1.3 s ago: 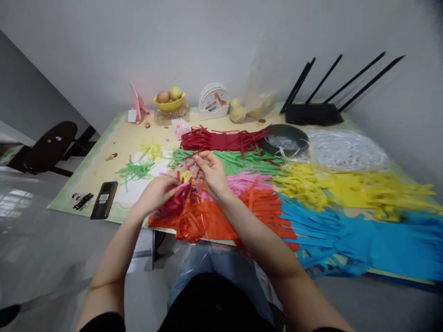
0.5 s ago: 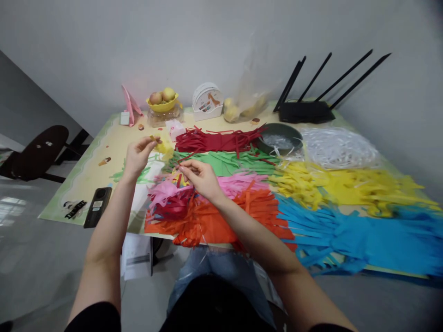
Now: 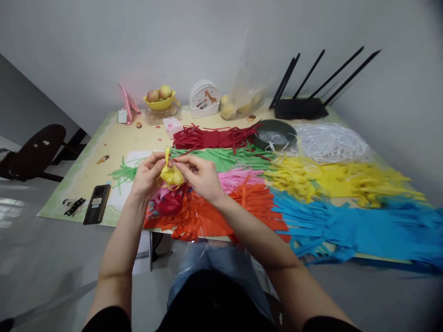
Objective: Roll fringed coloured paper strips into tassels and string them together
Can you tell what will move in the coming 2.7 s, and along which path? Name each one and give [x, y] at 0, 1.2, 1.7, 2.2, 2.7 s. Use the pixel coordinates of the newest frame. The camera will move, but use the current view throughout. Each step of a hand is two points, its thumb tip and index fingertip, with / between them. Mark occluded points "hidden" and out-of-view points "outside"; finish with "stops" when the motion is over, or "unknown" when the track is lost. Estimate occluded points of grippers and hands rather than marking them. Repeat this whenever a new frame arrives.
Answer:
yellow paper tassel: [170, 172] [170, 177] [174, 187] [169, 176] [167, 180]
green paper tassel: [125, 172] [125, 172] [125, 172] [122, 175] [151, 170]
left hand: [168, 162]/[168, 157] [169, 166]/[166, 166] [178, 174]/[177, 176] [150, 162]/[153, 166] [152, 162]/[150, 161]
right hand: [176, 165]/[171, 163] [172, 167]/[170, 158] [173, 170]/[174, 171] [195, 151]/[199, 153] [173, 168]/[176, 171]

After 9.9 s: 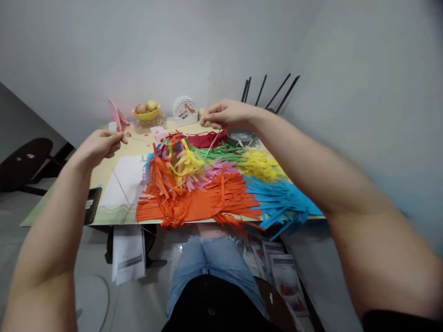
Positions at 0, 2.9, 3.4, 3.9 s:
multicoloured paper tassel garland: [173, 166] [104, 306] [170, 259] [125, 214]
right hand: [199, 120]/[202, 126] [179, 237]/[184, 242] [115, 118]/[124, 139] [130, 197]/[144, 204]

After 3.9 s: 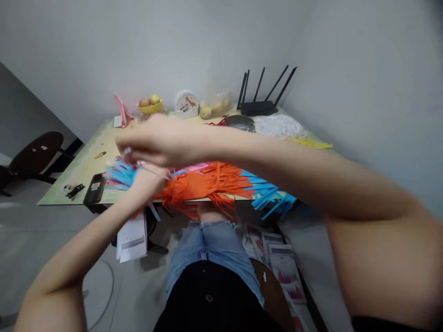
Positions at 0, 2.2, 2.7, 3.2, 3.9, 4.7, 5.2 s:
multicoloured paper tassel garland: [128, 172] [120, 185] [127, 177] [123, 176] stops
white cardboard packaging envelope: [132, 237] [132, 237] [132, 237] [132, 237] [93, 252] [198, 148] [201, 159]
left hand: [162, 176]/[164, 174] [140, 170]/[133, 164] [122, 157]/[121, 154] unknown
right hand: [132, 145]/[142, 150] [136, 203]/[131, 191] unknown

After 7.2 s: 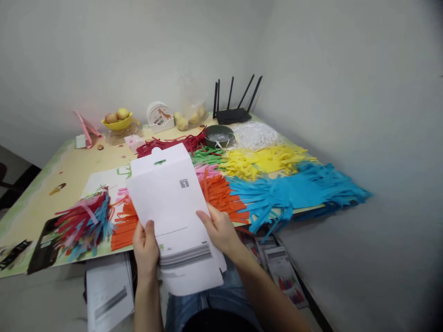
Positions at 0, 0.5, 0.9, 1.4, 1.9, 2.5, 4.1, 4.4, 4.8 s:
white cardboard packaging envelope: [176, 219] [181, 230] [184, 230] [185, 232] [189, 249] [195, 279] [199, 278] [198, 278] [191, 270]
left hand: [151, 219]/[154, 217] [146, 210]/[140, 197] [147, 215]/[139, 218] [149, 218]/[142, 223] [152, 221]/[148, 222] [154, 234]/[162, 233] [188, 228]/[187, 224] [188, 225]/[188, 227] [179, 221]/[180, 223]
right hand: [196, 209]/[194, 210] [199, 195]/[197, 179] [205, 197]/[209, 194] [208, 199]/[209, 192] [208, 208]/[214, 210] [213, 219]/[204, 225] [191, 226]/[192, 227] [189, 227]/[187, 228] [252, 230]/[255, 239]

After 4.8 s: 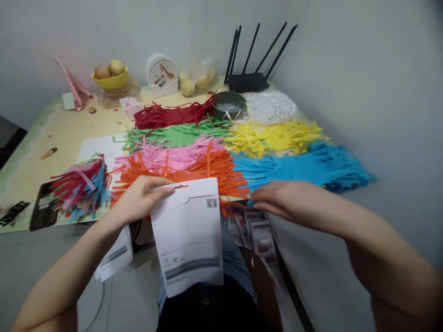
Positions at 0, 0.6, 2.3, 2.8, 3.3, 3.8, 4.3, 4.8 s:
white cardboard packaging envelope: [188, 236] [175, 238] [155, 220] [152, 222] [179, 195] [158, 207] [152, 209] [156, 209]
left hand: [178, 190]/[179, 193] [160, 187]/[163, 193] unknown
right hand: [253, 202]/[254, 211] [184, 206]/[186, 194] [176, 180]/[160, 154] [179, 179]/[161, 160] [185, 161]/[183, 160] [153, 172]/[157, 169] [144, 174]/[147, 172] [153, 177]/[155, 178]

